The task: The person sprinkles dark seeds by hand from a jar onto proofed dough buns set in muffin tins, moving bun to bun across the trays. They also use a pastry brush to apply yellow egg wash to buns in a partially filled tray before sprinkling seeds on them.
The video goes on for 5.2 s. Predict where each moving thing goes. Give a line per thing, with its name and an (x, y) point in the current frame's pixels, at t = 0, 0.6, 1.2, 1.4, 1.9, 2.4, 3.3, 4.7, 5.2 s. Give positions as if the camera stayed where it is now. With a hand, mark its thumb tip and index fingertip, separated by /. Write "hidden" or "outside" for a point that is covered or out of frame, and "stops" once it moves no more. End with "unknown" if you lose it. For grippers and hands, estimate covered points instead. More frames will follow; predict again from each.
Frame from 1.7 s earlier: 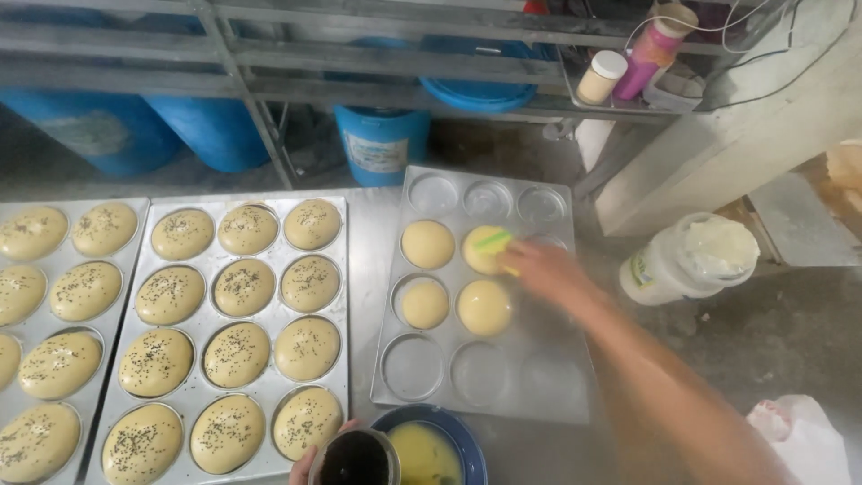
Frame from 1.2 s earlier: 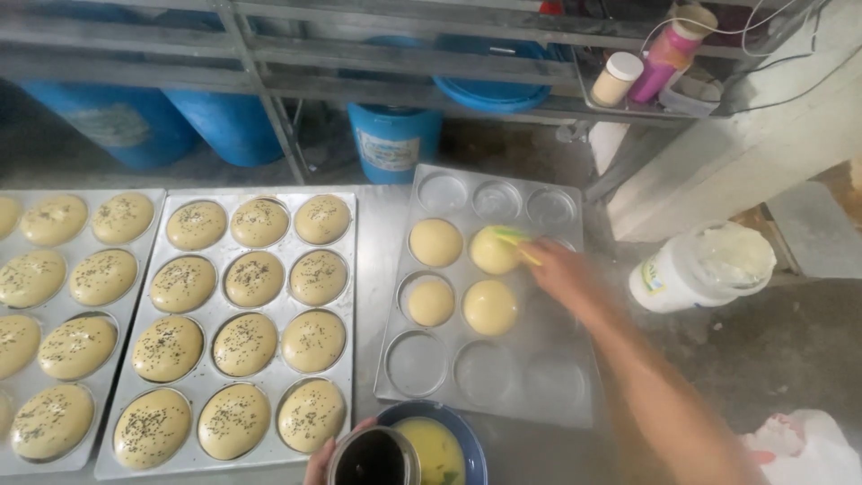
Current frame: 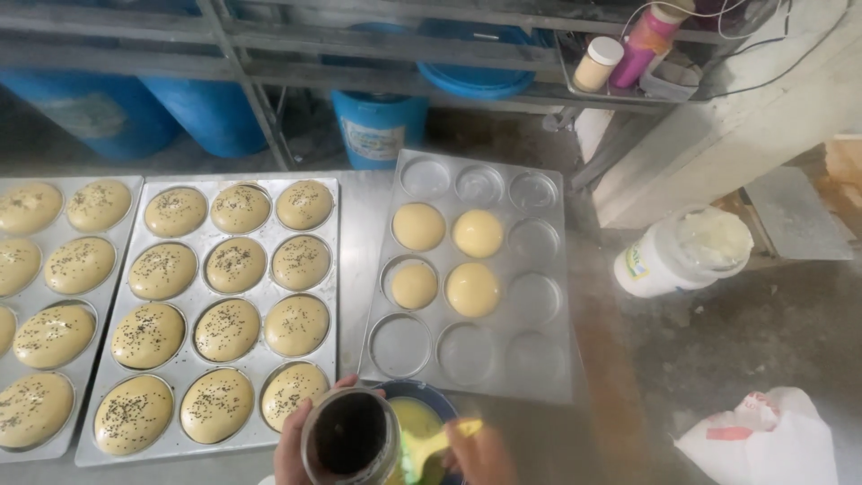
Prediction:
yellow and green pastry brush: (434, 442) (509, 378) (464, 237) (490, 218) (416, 243) (442, 223) (475, 263) (471, 470) (423, 437)
clear jar of black sesame seeds: (350, 436) (314, 429) (273, 474) (258, 466) (251, 482) (274, 471) (298, 475) (376, 463) (416, 477)
left hand: (303, 402)/(355, 381) (264, 398)/(318, 371) (222, 449)/(277, 416) (231, 445)/(264, 414) (234, 456)/(251, 428) (224, 441)/(279, 414) (250, 448)/(306, 414) (321, 438)/(367, 409) (385, 438)/(414, 424)
right hand: (458, 427)/(454, 433) (569, 380)/(553, 389) (507, 238)/(501, 239) (521, 224)/(516, 224) (454, 261)/(431, 253) (461, 241)/(453, 224) (519, 262)/(509, 267) (505, 433)/(505, 442) outside/(418, 479)

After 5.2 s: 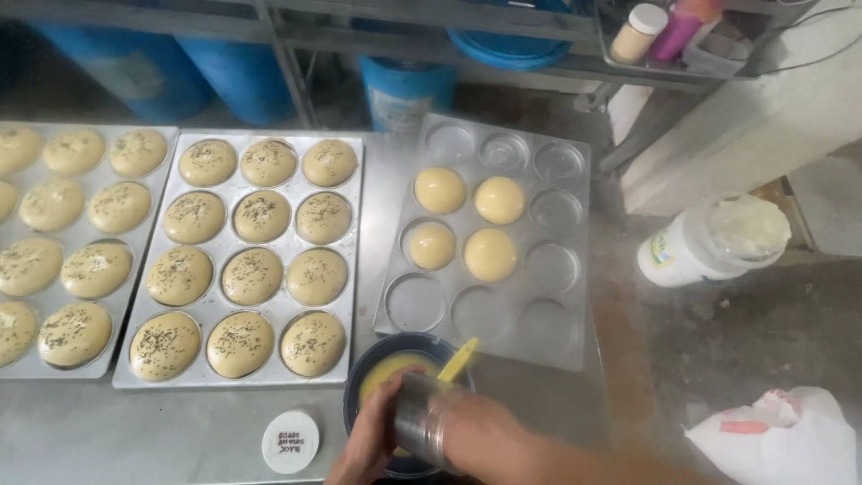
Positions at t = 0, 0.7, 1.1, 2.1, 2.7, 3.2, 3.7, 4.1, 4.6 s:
clear jar of black sesame seeds: (422, 415) (424, 364) (396, 376) (389, 385) (389, 386) (399, 381) (427, 394) (441, 387) (420, 351)
left hand: (395, 376)/(423, 370) (385, 341)/(418, 334) (353, 357)/(389, 353) (348, 363)/(384, 351) (348, 364)/(383, 352) (356, 356)/(391, 344) (393, 359)/(423, 355) (407, 353)/(437, 350) (374, 327)/(407, 327)
right hand: (437, 425)/(424, 416) (464, 343)/(461, 334) (511, 252)/(511, 248) (520, 242)/(525, 236) (504, 256)/(504, 247) (501, 232)/(502, 222) (447, 400)/(432, 395) (441, 401)/(435, 393) (527, 213)/(527, 210)

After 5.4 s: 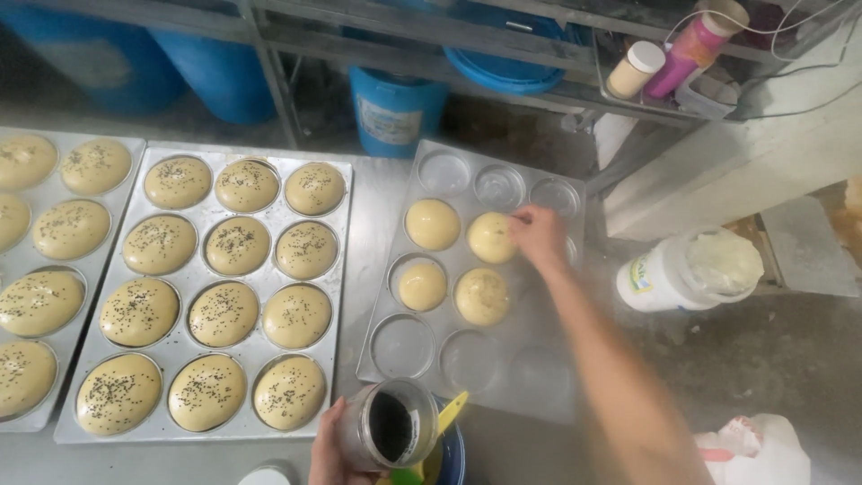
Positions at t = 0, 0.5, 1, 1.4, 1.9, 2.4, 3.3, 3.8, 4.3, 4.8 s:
clear jar of black sesame seeds: (387, 424) (377, 434) (377, 431) (374, 430) (365, 434) (367, 433) (392, 435) (389, 425) (357, 416) (347, 417)
left hand: (336, 398)/(376, 390) (327, 408)/(365, 396) (325, 404)/(366, 393) (321, 402)/(363, 392) (313, 411)/(354, 394) (316, 410)/(353, 394) (353, 408)/(382, 392) (355, 400)/(386, 387) (303, 398)/(338, 392) (291, 400)/(332, 394)
right hand: (511, 221)/(514, 218) (515, 216)/(519, 216) (521, 224)/(526, 218) (492, 213)/(494, 213) (458, 205)/(461, 193) (448, 194)/(451, 181) unknown

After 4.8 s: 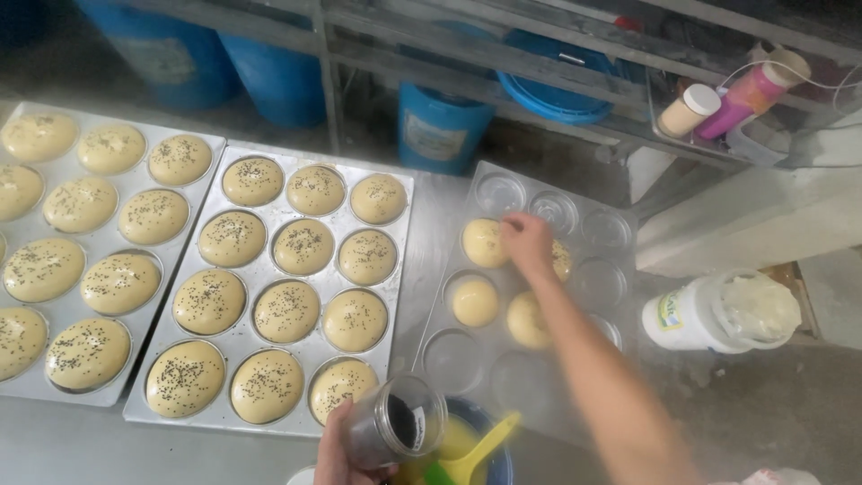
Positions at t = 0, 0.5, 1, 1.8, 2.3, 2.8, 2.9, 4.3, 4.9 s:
clear jar of black sesame seeds: (396, 422) (400, 424) (394, 428) (414, 449) (413, 439) (412, 422) (408, 424) outside outside
left hand: (346, 399)/(381, 397) (350, 400)/(385, 392) (344, 404)/(378, 397) (378, 415)/(408, 406) (381, 409)/(410, 400) (363, 394)/(397, 388) (360, 397)/(388, 392) (351, 462)/(381, 440) outside/(426, 476)
right hand: (504, 224)/(504, 217) (519, 232)/(521, 224) (508, 232)/(507, 226) unknown

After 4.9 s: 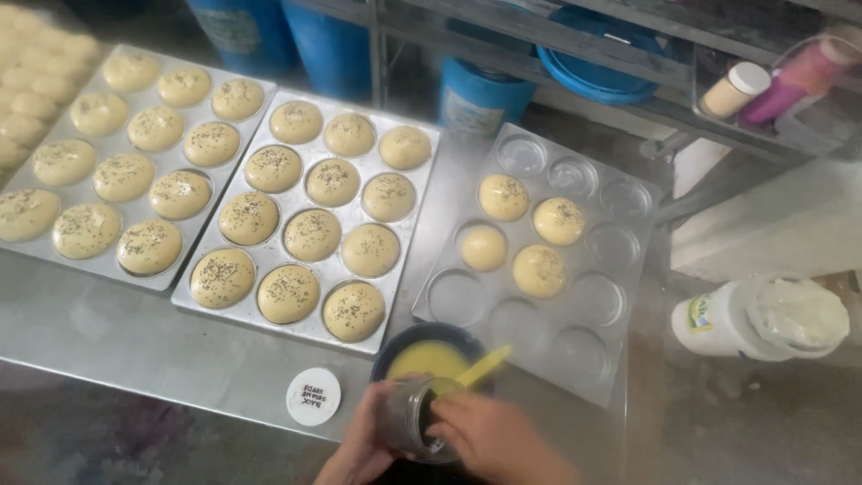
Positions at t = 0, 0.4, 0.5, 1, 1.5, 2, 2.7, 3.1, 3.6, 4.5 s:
clear jar of black sesame seeds: (420, 418) (480, 436) (516, 448) (560, 429) (563, 447) (563, 447) hidden hidden outside outside
white labeled jar lid: (312, 396) (312, 396) (312, 396) (312, 396) (322, 391) (429, 413) (554, 431) (549, 436) outside outside
left hand: (384, 384)/(418, 378) (437, 396)/(460, 404) (444, 394)/(466, 404) (369, 392)/(366, 387) (343, 417)/(321, 361) (419, 473)/(431, 386) (421, 461)/(439, 399) (440, 464)/(457, 420) unknown
right hand: (443, 433)/(440, 406) outside/(507, 469) outside/(536, 478) (566, 455)/(569, 437) (450, 451)/(465, 419) (413, 445)/(442, 392) (532, 424)/(567, 400) (528, 436)/(553, 407) outside/(543, 467) outside/(618, 474)

